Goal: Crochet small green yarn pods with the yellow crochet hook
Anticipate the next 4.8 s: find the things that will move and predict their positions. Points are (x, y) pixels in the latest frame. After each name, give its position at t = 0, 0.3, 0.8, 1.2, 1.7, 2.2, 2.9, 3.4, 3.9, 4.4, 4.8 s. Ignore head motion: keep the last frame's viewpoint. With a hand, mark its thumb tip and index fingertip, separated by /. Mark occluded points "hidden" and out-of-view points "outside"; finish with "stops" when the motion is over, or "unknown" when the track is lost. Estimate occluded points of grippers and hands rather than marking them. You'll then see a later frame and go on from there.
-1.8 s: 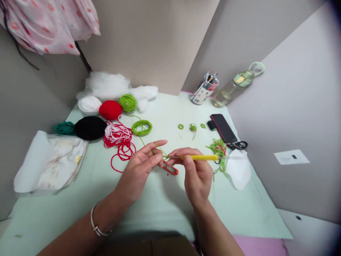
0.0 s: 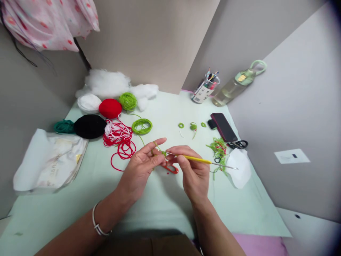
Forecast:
yellow crochet hook: (197, 160) (196, 160) (188, 182) (201, 162) (195, 162) (179, 186) (198, 156) (197, 172) (199, 152) (199, 175) (177, 188)
left hand: (167, 154)/(165, 140) (169, 155)/(169, 143) (168, 154)/(169, 145) (165, 151)/(165, 144) (171, 158)/(170, 142) (168, 153)/(169, 141) (169, 154)/(173, 146) (167, 152)/(167, 142) (167, 154)/(165, 143) (164, 150)/(165, 140) (166, 153)/(167, 139)
right hand: (179, 155)/(171, 152) (178, 154)/(170, 153) (170, 163)/(162, 156) (182, 155)/(175, 153) (177, 155)/(171, 154) (168, 165)/(159, 159) (180, 153)/(172, 152) (174, 159)/(168, 154) (184, 151)/(176, 153) (177, 162)/(168, 158) (170, 166)/(160, 159)

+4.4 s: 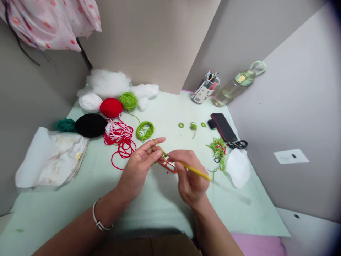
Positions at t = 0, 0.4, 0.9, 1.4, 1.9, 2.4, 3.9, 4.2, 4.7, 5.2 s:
yellow crochet hook: (198, 173) (177, 186) (198, 158) (200, 167) (196, 155) (200, 153) (205, 156) (197, 163) (201, 167) (199, 151)
left hand: (164, 149)/(165, 139) (166, 152)/(167, 138) (170, 156)/(172, 144) (168, 150)/(167, 140) (169, 154)/(168, 141) (166, 150)/(168, 141) (167, 152)/(165, 147) (170, 154)/(167, 135) (167, 152)/(167, 137) (165, 152)/(168, 140)
right hand: (177, 161)/(168, 157) (170, 165)/(160, 157) (179, 153)/(171, 151) (177, 158)/(172, 152) (181, 151)/(174, 150) (185, 151)/(177, 151) (188, 151)/(179, 151) (178, 157)/(170, 154) (180, 159)/(171, 157) (186, 151)/(177, 151)

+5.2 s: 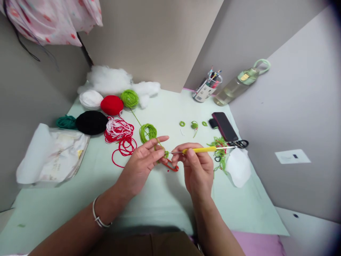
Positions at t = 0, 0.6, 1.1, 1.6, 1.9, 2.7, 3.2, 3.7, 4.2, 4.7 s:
yellow crochet hook: (201, 150) (195, 164) (199, 151) (194, 173) (206, 156) (203, 161) (198, 157) (195, 166) (201, 149) (205, 154)
left hand: (167, 150)/(169, 138) (171, 152)/(172, 141) (169, 152)/(169, 139) (167, 149)/(168, 136) (165, 148)/(169, 138) (168, 150)/(168, 137) (168, 149)/(170, 141) (172, 155)/(172, 141) (169, 153)/(168, 142) (166, 150)/(167, 143)
right hand: (188, 150)/(179, 149) (174, 156)/(168, 150) (184, 149)/(178, 150) (174, 159)/(166, 153) (186, 153)/(178, 149) (182, 153)/(176, 147) (179, 152)/(171, 151) (173, 157)/(167, 152) (187, 148)/(179, 149) (188, 152)/(178, 152)

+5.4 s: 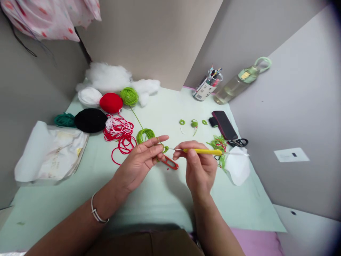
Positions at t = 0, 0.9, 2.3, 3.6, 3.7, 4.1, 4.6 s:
yellow crochet hook: (205, 151) (202, 161) (178, 180) (198, 151) (197, 153) (208, 149) (203, 151)
left hand: (166, 147)/(169, 138) (167, 149)/(171, 140) (170, 150)/(168, 136) (169, 149)/(171, 141) (170, 150)/(170, 143) (166, 147)/(164, 143) (165, 147)/(164, 145)
right hand: (187, 150)/(179, 147) (181, 154)/(175, 148) (170, 160)/(162, 152) (182, 148)/(175, 145) (181, 148)/(175, 146) (193, 145)/(187, 144) (186, 147)/(179, 147)

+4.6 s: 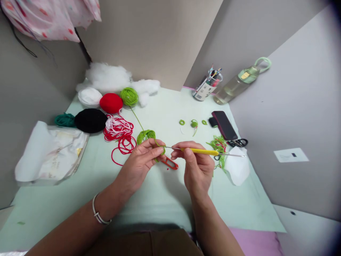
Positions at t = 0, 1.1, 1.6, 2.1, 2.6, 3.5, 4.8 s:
yellow crochet hook: (202, 151) (202, 156) (188, 160) outside outside outside (207, 249)
small green crochet piece: (162, 151) (166, 154) (161, 166) outside outside outside (165, 240)
loose coil of green yarn: (146, 138) (146, 138) (146, 138) (147, 153) (177, 82) (171, 119) (171, 119)
left hand: (165, 148)/(163, 146) (170, 150)/(169, 139) (165, 160)/(159, 161) outside outside unknown
right hand: (185, 147)/(179, 147) (182, 150)/(175, 148) (170, 162)/(167, 146) (150, 122)/(148, 126) unknown

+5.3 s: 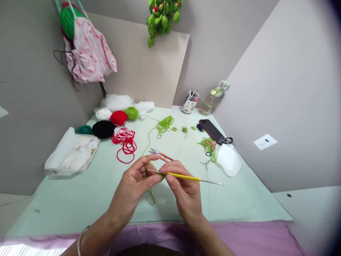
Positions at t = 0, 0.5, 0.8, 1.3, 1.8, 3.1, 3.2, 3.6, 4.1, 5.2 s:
yellow crochet hook: (184, 177) (187, 164) (179, 166) (170, 162) (171, 161) (170, 169) (169, 168) (168, 169) (173, 168) (166, 177)
small green crochet piece: (161, 176) (163, 166) (157, 168) (156, 167) (155, 164) (152, 169) (152, 170) (153, 172) (154, 166) (150, 164)
left hand: (164, 173)/(160, 157) (162, 163)/(163, 150) (156, 162)/(158, 152) (154, 162)/(154, 153) (154, 162)/(154, 150) (150, 162)/(153, 152) (149, 163)/(153, 154) (147, 163)/(152, 157) (148, 164)/(149, 156) (151, 161)/(153, 154)
right hand: (167, 175)/(161, 173) (171, 162)/(167, 160) (162, 165)/(161, 162) (157, 163)/(162, 164) (156, 161)/(161, 161) (151, 169)/(158, 171) (151, 170)/(159, 172) (153, 172)/(161, 174) (155, 165)/(160, 166) (152, 166)/(147, 155)

